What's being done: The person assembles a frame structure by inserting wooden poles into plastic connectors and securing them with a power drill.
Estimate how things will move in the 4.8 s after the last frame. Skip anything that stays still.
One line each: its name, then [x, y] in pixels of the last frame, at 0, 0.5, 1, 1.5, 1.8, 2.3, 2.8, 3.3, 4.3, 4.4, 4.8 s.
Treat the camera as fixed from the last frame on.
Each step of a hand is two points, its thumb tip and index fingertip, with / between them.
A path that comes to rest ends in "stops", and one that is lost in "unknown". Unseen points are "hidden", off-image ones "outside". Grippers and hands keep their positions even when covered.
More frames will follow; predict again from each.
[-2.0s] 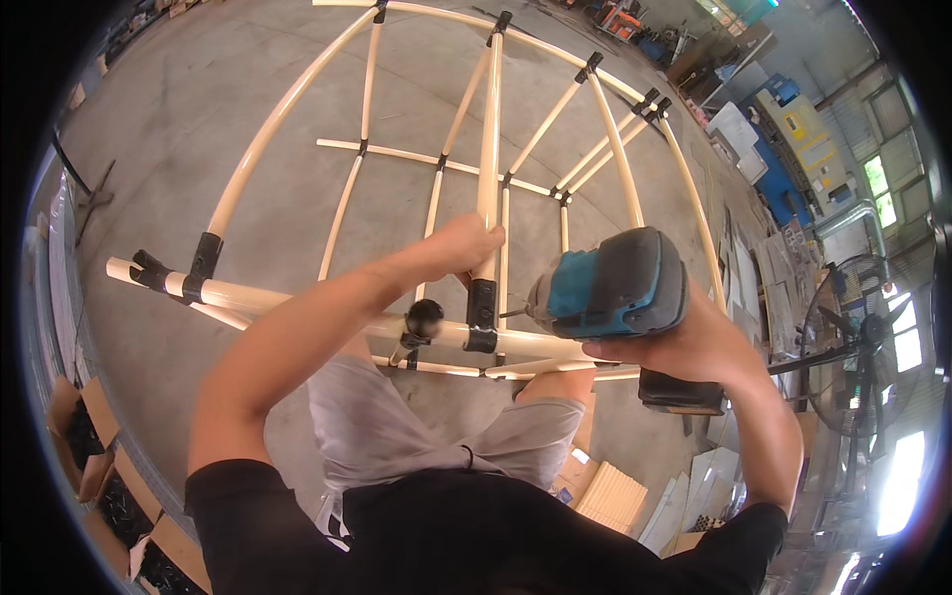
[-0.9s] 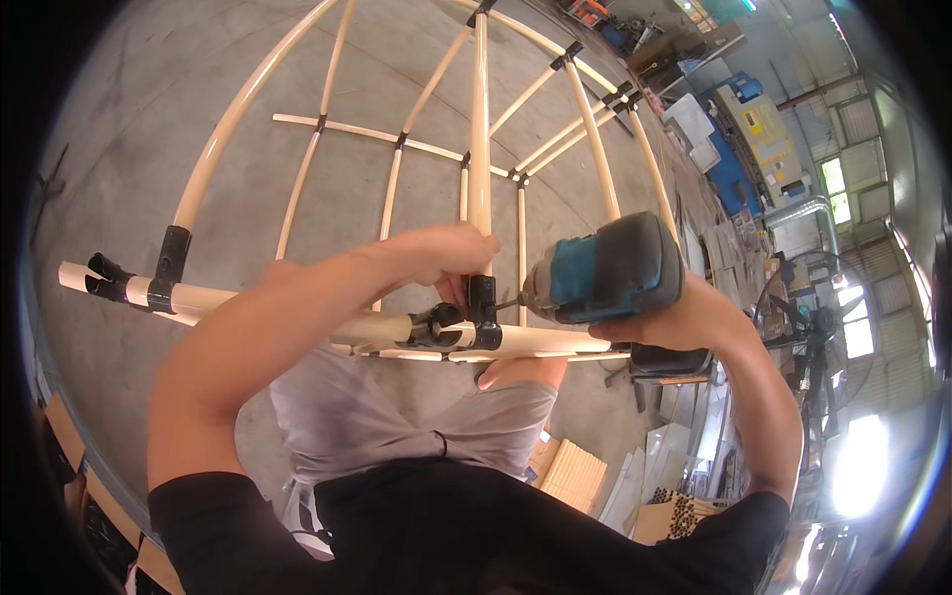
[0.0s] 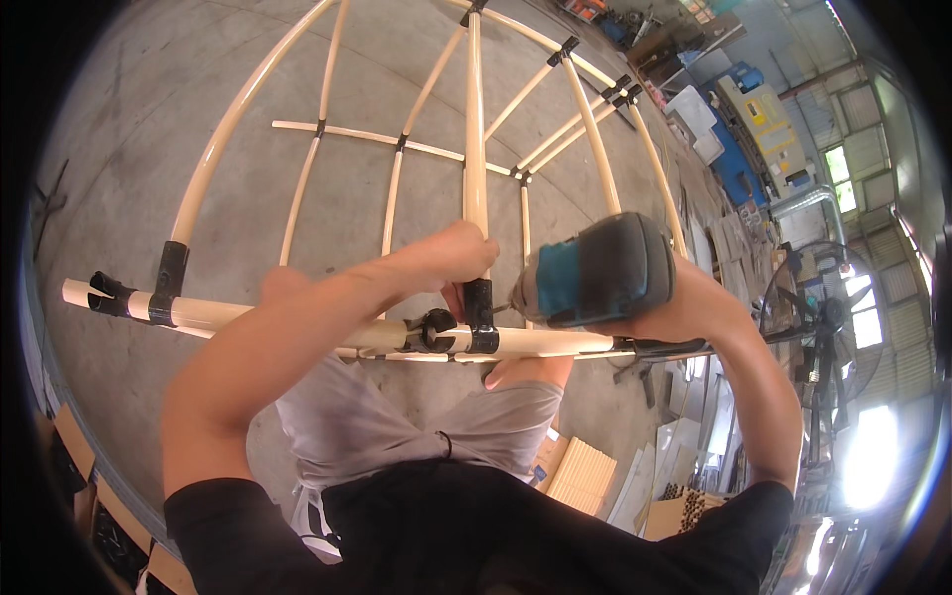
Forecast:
teal cordless drill: [598, 277] [635, 309] [463, 204] [206, 218] [228, 217] [232, 220] [229, 195] [230, 180] [218, 307] [265, 351] [370, 497]
left hand: [493, 245]/[479, 267] [480, 248]/[459, 256] [181, 140]/[173, 166] [237, 202]/[237, 232] [239, 206]/[239, 243] [251, 208]/[240, 245] [257, 209]/[250, 246] [260, 207]/[258, 244] [212, 204]/[215, 213] [205, 194]/[205, 199] [91, 283]/[153, 275]
right hand: [599, 329]/[584, 268] [656, 345]/[652, 271] [402, 318]/[407, 220] [185, 296]/[207, 244] [195, 302]/[217, 246] [215, 285]/[236, 234] [209, 274]/[229, 213] [206, 272]/[234, 219] [208, 398]/[255, 353] [257, 431]/[298, 396] [328, 497]/[364, 495]

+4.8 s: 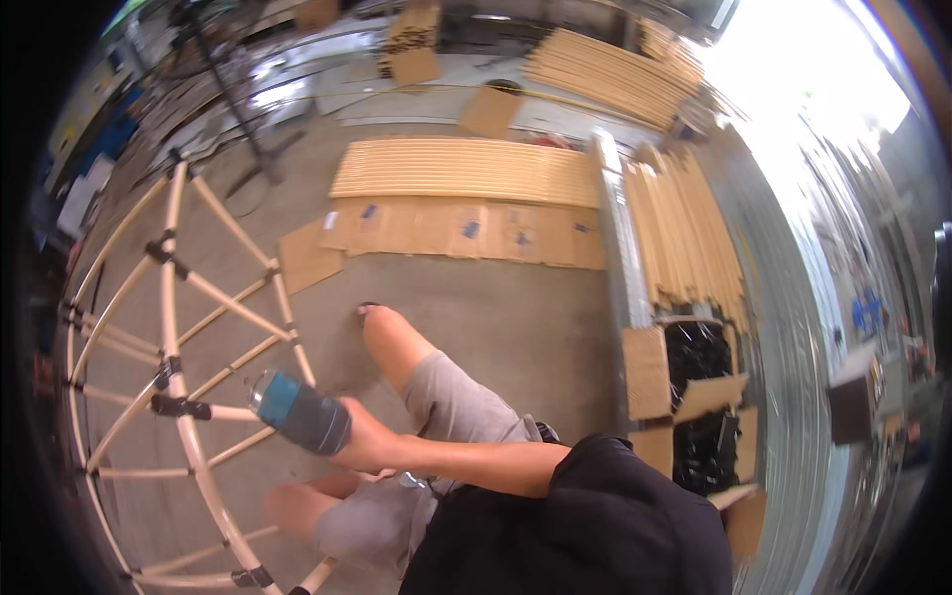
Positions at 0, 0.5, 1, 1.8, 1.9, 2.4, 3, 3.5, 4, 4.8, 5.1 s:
teal cordless drill: [302, 414] [391, 449] [436, 395] [425, 359] [432, 358] stops
bundle of beige poles: hidden hidden hidden hidden hidden hidden hidden hidden [656, 232] [594, 167] [552, 177]
gray wheeled stool: [493, 510] [493, 510] [493, 510] [493, 510] [493, 510] [493, 510] [493, 510] [469, 531] [502, 459] [527, 464] [527, 464]
left hand: outside/[197, 587] [390, 443]/[363, 424] [437, 390]/[411, 385] [424, 367]/[385, 364] [433, 363]/[397, 360] [406, 485]/[400, 484] outside [505, 586]/[509, 581] [537, 479]/[533, 472] [597, 187]/[599, 187] [580, 202]/[567, 191]
right hand: [310, 448]/[298, 420] [396, 463]/[378, 425] [540, 348]/[540, 321] [680, 302]/[700, 296] [686, 288]/[707, 284] [677, 301]/[701, 294] [695, 286]/[711, 296] [690, 292]/[705, 302] [658, 280]/[665, 288] [609, 286]/[598, 277] [586, 285]/[566, 271]

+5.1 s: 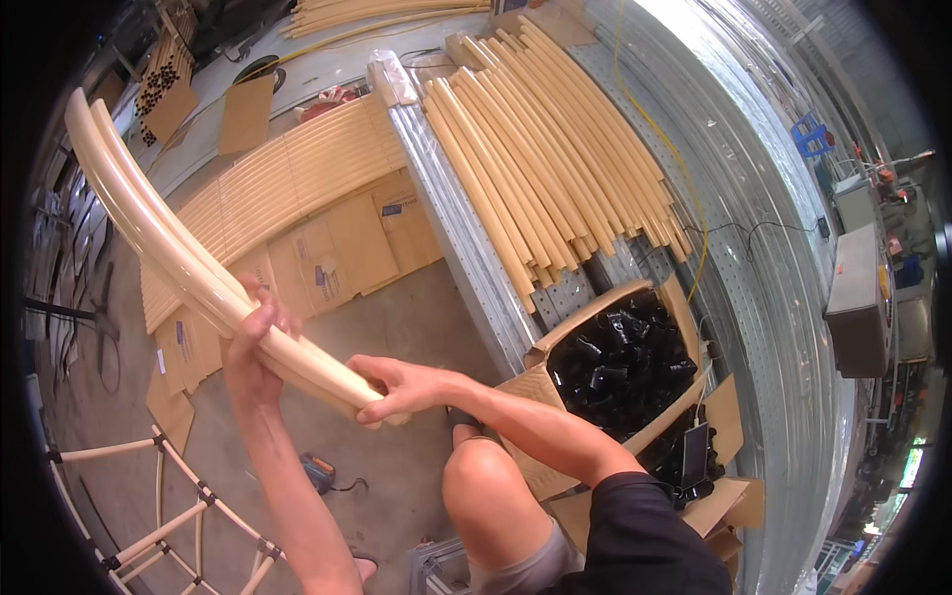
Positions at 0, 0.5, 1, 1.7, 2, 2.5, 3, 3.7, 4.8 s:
bundle of beige poles: [211, 290] [196, 376] [245, 420] [255, 416] [198, 435] [196, 564] [283, 517] [440, 524] [443, 552]
small bundle of beige poles: hidden [507, 170] [495, 170] [428, 208] [246, 303] [217, 480] hidden hidden hidden
left hand: [263, 313]/[256, 277] [314, 448]/[287, 427] [347, 477]/[324, 462] [332, 413]/[325, 400] [255, 405]/[253, 355] [262, 564]/[250, 500] [341, 547]/[330, 493] [498, 580]/[488, 574] [456, 540]/[452, 534]
right hand: [365, 422]/[343, 381] [536, 262]/[557, 256] [524, 248]/[548, 255] [451, 275]/[452, 277] [384, 474]/[379, 449] [388, 574]/[372, 539] [182, 374]/[201, 364] [453, 499]/[449, 495] [466, 535]/[478, 522]

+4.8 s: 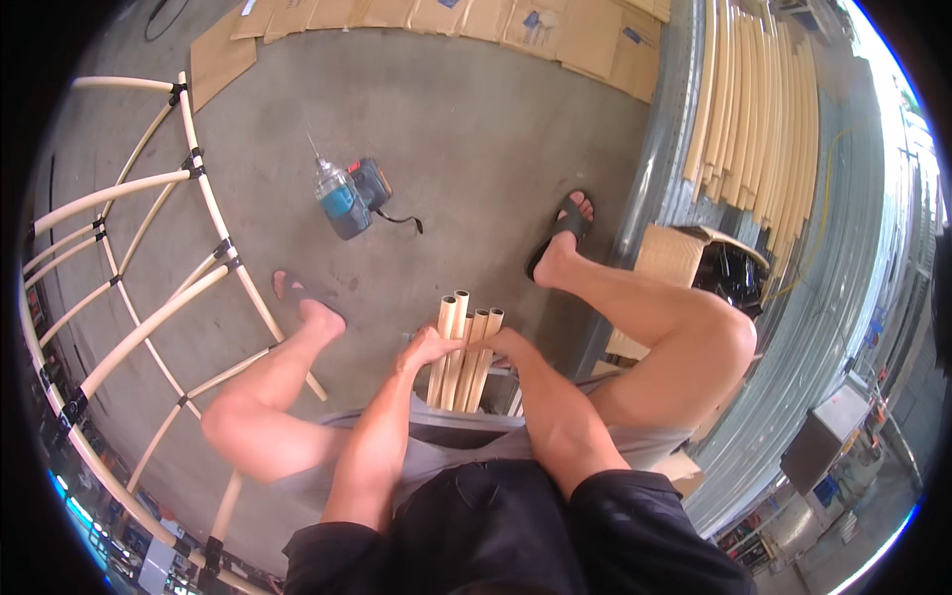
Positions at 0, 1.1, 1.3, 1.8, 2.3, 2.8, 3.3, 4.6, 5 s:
bundle of beige poles: hidden hidden hidden [714, 84] [704, 75] [712, 102] [718, 79] [563, 191] [509, 312]
left hand: [465, 346]/[454, 337] [431, 359]/[426, 345] [433, 348]/[425, 326] [414, 363]/[395, 335] [409, 367]/[386, 347] [438, 347]/[423, 339] [420, 332]/[404, 323] [542, 321]/[534, 280] [480, 345]/[464, 305]
right hand: [468, 346]/[479, 340] [626, 122]/[627, 131] [726, 150]/[725, 159] [672, 144]/[697, 148] [689, 150]/[700, 155] [696, 155]/[691, 159] [717, 164]/[707, 158] [596, 76]/[578, 74] [499, 301]/[499, 296]

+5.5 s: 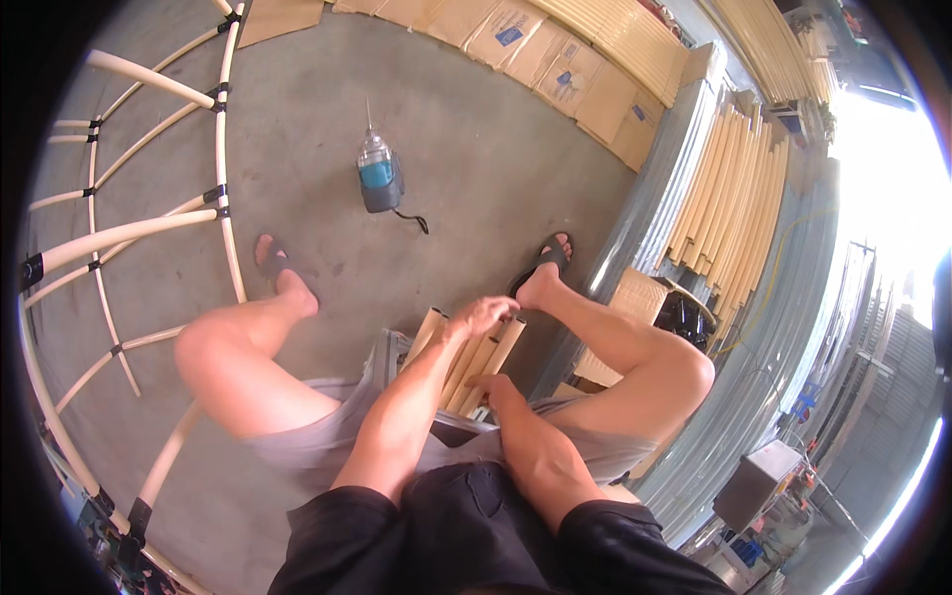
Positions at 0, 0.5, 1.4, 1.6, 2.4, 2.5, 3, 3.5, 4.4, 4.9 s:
teal cordless drill: [378, 174] [378, 174] [378, 174] [378, 174] [443, 435] [460, 519] outside outside outside hidden
bundle of beige poles: [436, 354] [437, 353] [443, 365] [424, 379] hidden hidden hidden hidden hidden hidden
bundle of beige poles: [485, 364] [477, 365] [467, 361] [446, 382] [136, 383] [124, 382] stops
left hand: [509, 311]/[517, 307] [501, 333]/[509, 323] [460, 332]/[461, 320] [446, 345]/[448, 341] [330, 561]/[335, 546] [294, 566]/[296, 549] [84, 465]/[76, 456] unknown
right hand: [463, 384]/[473, 384] [485, 343]/[493, 341] [459, 295]/[474, 276] [378, 216]/[425, 184] [463, 427]/[503, 409] [497, 526]/[544, 520] outside outside [174, 592]/outside [123, 551]/[128, 554]

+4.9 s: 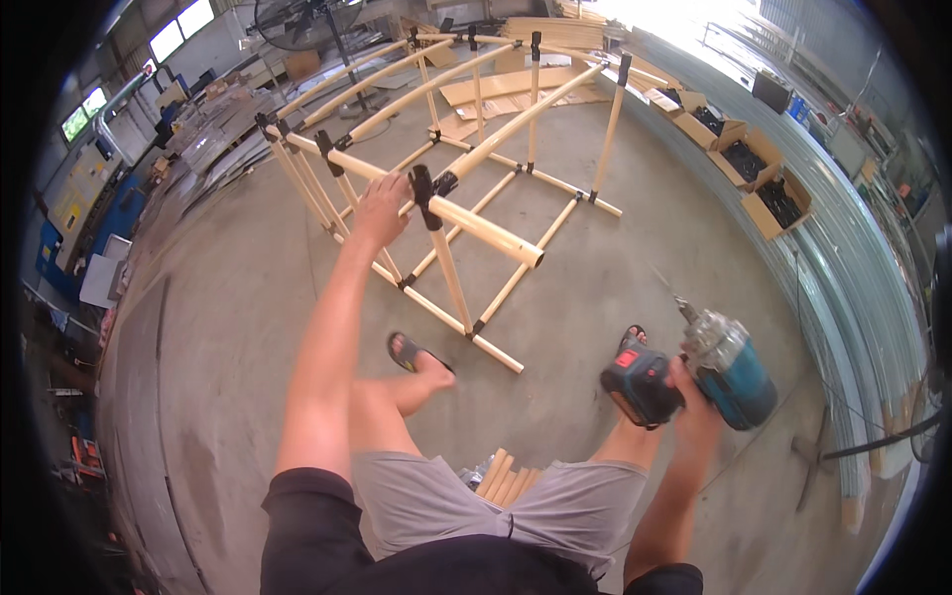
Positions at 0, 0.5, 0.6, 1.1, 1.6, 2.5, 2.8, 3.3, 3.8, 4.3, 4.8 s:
teal cordless drill: [702, 375] [499, 419] [492, 419] [511, 339] [471, 306] [462, 284] [461, 282] [461, 282] [474, 275] stops
left hand: [405, 214]/[408, 181] [436, 224]/[422, 191] [442, 226]/[428, 193] [421, 231]/[416, 207] [411, 169]/[420, 177] [498, 133]/[488, 138] [500, 134]/[492, 133] [496, 140]/[491, 137] [508, 129]/[500, 131] [499, 143]/[491, 141] [494, 144]/[488, 140]
right hand: [674, 362]/[684, 349] [499, 398]/[503, 398] [493, 397]/[496, 401] [535, 308]/[524, 316] [464, 283]/[455, 310] [451, 267]/[444, 295] [452, 267]/[453, 297] [455, 266]/[460, 305] [465, 266]/[482, 301] stops

